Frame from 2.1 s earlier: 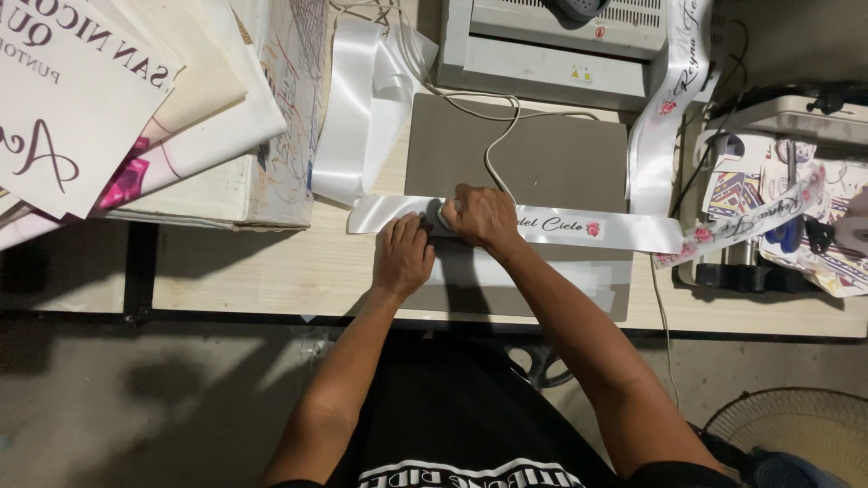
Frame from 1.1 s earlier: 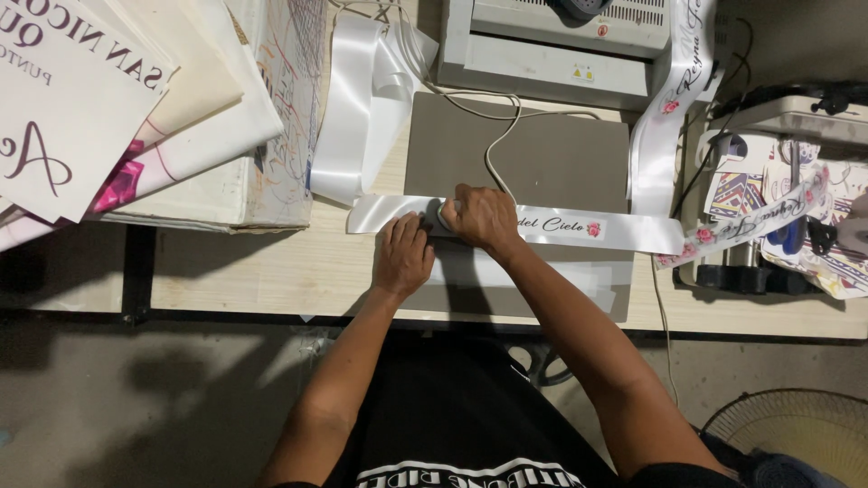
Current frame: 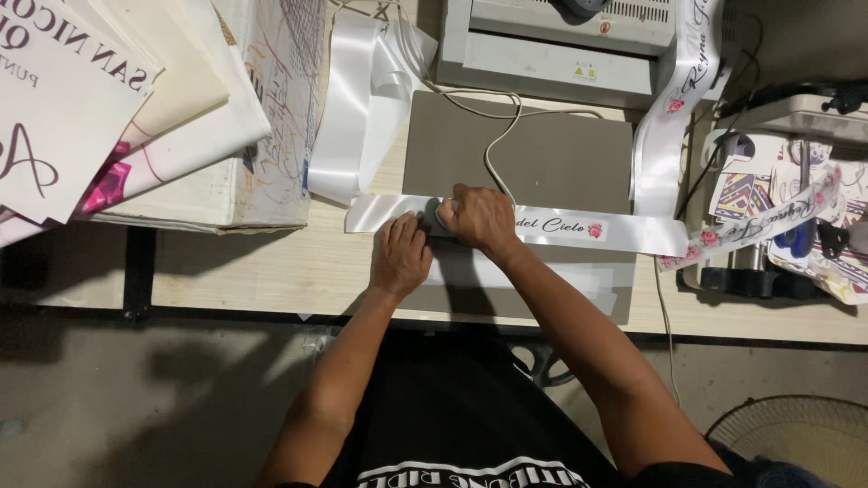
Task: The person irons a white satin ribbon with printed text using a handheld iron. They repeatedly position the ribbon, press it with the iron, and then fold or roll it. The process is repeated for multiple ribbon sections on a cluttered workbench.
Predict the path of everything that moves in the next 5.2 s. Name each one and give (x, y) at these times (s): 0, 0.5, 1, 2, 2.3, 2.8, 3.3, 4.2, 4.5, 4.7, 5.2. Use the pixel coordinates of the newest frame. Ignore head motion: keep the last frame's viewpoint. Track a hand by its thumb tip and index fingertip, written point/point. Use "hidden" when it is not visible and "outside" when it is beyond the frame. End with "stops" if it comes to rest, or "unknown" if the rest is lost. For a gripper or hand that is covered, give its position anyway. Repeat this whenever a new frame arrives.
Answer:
white and red mini iron: (456, 214) (456, 213) (458, 215) (496, 216) (507, 216) (512, 216) (525, 218) (535, 220) (536, 221) (535, 220) (549, 214)
white satin "Reyna del Cielo" ribbon: (522, 224) (523, 222) (524, 224) (545, 225) (522, 222) (521, 223) (515, 223) (510, 223) (512, 224) (512, 223) (522, 224)
left hand: (427, 244)/(421, 235) (426, 244)/(420, 235) (425, 244)/(420, 233) (426, 241)/(425, 226) (425, 242)/(424, 226) (424, 241)/(424, 226) (423, 241)/(423, 226) (418, 241)/(419, 226) (419, 241)/(420, 226) (419, 242)/(421, 226) (461, 229)/(459, 216)
right hand: (445, 200)/(463, 207) (445, 199)/(459, 204) (445, 204)/(460, 207) (485, 208)/(499, 213) (496, 205)/(507, 210) (503, 205)/(515, 210) (515, 207)/(526, 212) (525, 210)/(534, 214) (525, 211)/(535, 215) (525, 211)/(536, 216) (536, 207)/(544, 193)

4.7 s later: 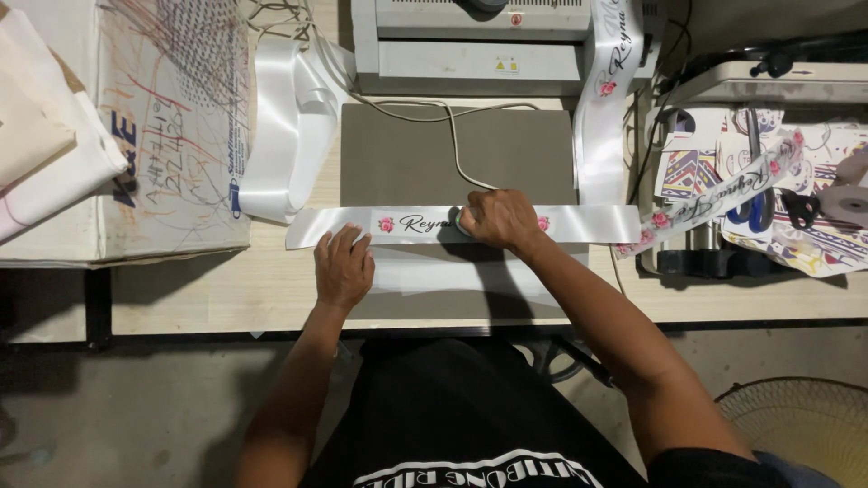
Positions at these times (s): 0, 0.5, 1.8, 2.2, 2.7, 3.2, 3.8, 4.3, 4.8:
white and red mini iron: (477, 218) (484, 211) (525, 209) (535, 209) (534, 211) (542, 210) (564, 209) (560, 213) (540, 203)
left hand: (369, 254)/(368, 237) (401, 236)/(397, 223) (540, 204)/(521, 207) (552, 204)/(534, 205) (549, 206)/(531, 207) (559, 205)/(542, 204) (583, 207)/(564, 207) (569, 203)/(556, 204) (448, 178)/(449, 173)
right hand: (464, 211)/(480, 213) (467, 206)/(477, 191) (545, 256)/(551, 264) (546, 256)/(551, 263) (544, 258)/(549, 266) (546, 257)/(551, 265) (551, 258)/(555, 266) (613, 191)/(610, 199) (520, 197)/(536, 198)

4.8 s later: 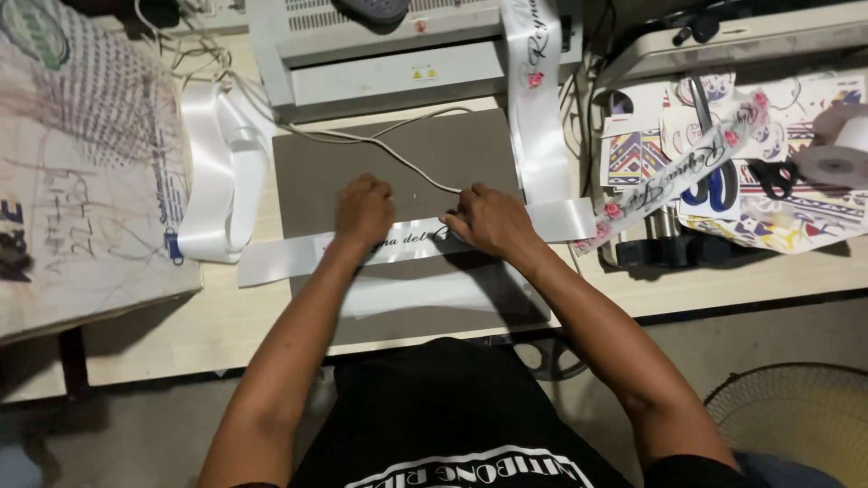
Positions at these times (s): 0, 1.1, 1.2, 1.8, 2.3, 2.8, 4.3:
white and red mini iron: (469, 218) (467, 225) (465, 226) (468, 224) (465, 223) (469, 223) (454, 230)
left hand: (385, 200)/(387, 194) (354, 215)/(377, 191) stops

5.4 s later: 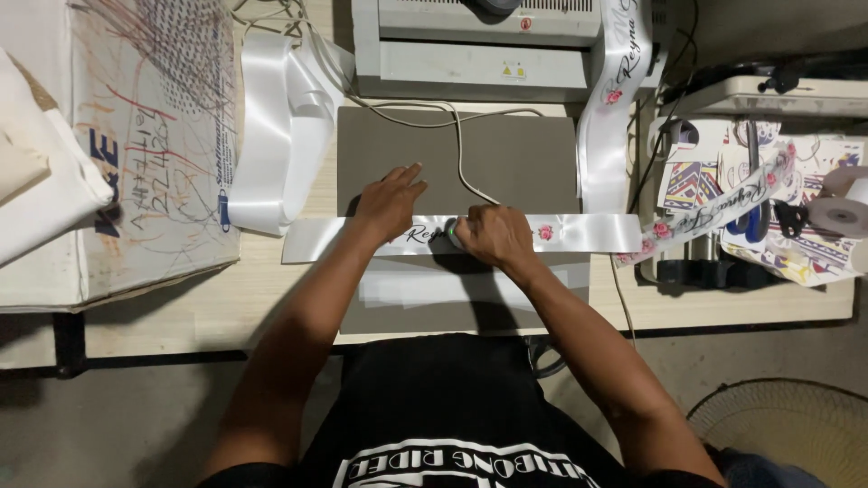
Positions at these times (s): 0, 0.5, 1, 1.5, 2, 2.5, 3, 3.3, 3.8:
white and red mini iron: (469, 232) (459, 231) (478, 233) (415, 235) (392, 234) (487, 79) outside outside outside
left hand: (399, 209)/(423, 184) (400, 207)/(424, 187) (400, 205)/(423, 187) (369, 192)/(388, 180) (368, 188)/(388, 176) (371, 186)/(383, 173) (373, 186)/(386, 171) (374, 183)/(386, 170) (376, 189)/(385, 182)
right hand: (460, 220)/(474, 230) (451, 221)/(464, 226) (469, 219)/(482, 228) (400, 228)/(417, 232) (375, 229)/(393, 234) (483, 63)/(506, 41) outside outside outside

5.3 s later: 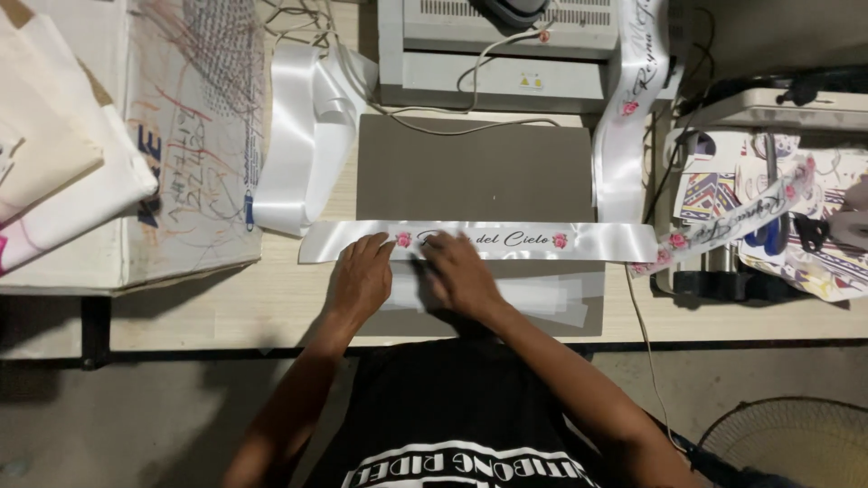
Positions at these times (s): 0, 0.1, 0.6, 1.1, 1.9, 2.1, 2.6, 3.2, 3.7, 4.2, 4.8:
translucent transfer film strip: hidden hidden hidden hidden hidden hidden (477, 242) (475, 243) (474, 242) (455, 225) (560, 225)
left hand: (385, 263)/(390, 245) (386, 260)/(388, 241) (369, 236)/(366, 217) (363, 216)/(359, 211) (382, 233)/(382, 215) (383, 248)/(384, 229) (373, 263)/(377, 255) (381, 267)/(383, 248) stops
right hand: (432, 275)/(426, 246) (480, 267)/(475, 245) (582, 242)/(588, 219) (586, 224)/(594, 219) (500, 242)/(496, 227) (417, 266)/(409, 250) (390, 252)/(398, 250) (395, 248)/(402, 247) (412, 239)/(415, 239) (469, 228)/(467, 230) (630, 216)/(621, 219)

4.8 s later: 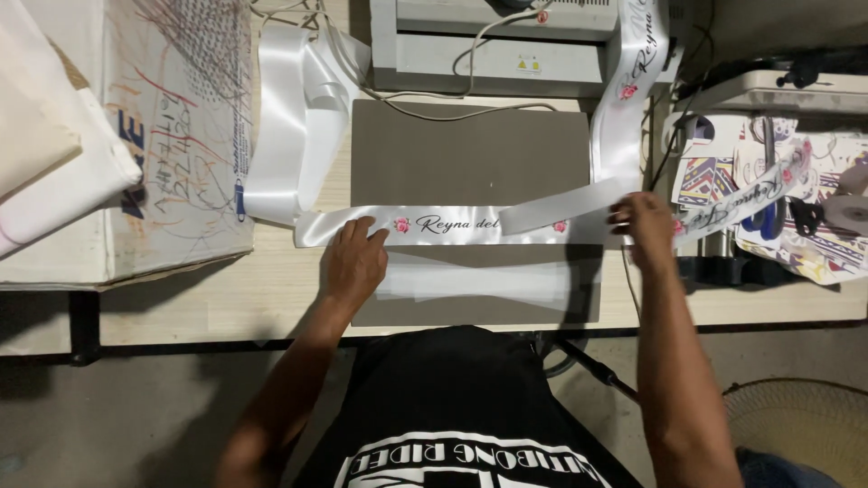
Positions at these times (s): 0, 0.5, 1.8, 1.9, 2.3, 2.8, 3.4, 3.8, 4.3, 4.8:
white satin "Reyna del Cielo" ribbon: (477, 225) (480, 224) (499, 221) (503, 223) (495, 219) (474, 213) (481, 218) (481, 218) (487, 219) (598, 147)
translucent transfer film strip: (559, 207) (671, 204) (789, 187) (805, 187) (790, 175) (697, 257) (509, 259) (478, 277) (500, 292) (500, 292)
left hand: (380, 249)/(383, 233) (382, 244)/(385, 234) (421, 248)/(421, 232) (406, 243)/(403, 220) (359, 241)/(352, 216) (367, 220)/(346, 182) (408, 274)/(403, 268) (385, 267)/(377, 248) (443, 256)/(439, 223) (631, 161)/(621, 144)
right hand: (631, 197)/(621, 200) (803, 199)/(793, 202) outside outside outside (746, 264)/(741, 269) (656, 242)/(649, 255) (588, 261)/(592, 252) (568, 222)/(568, 214) (567, 220)/(581, 170)

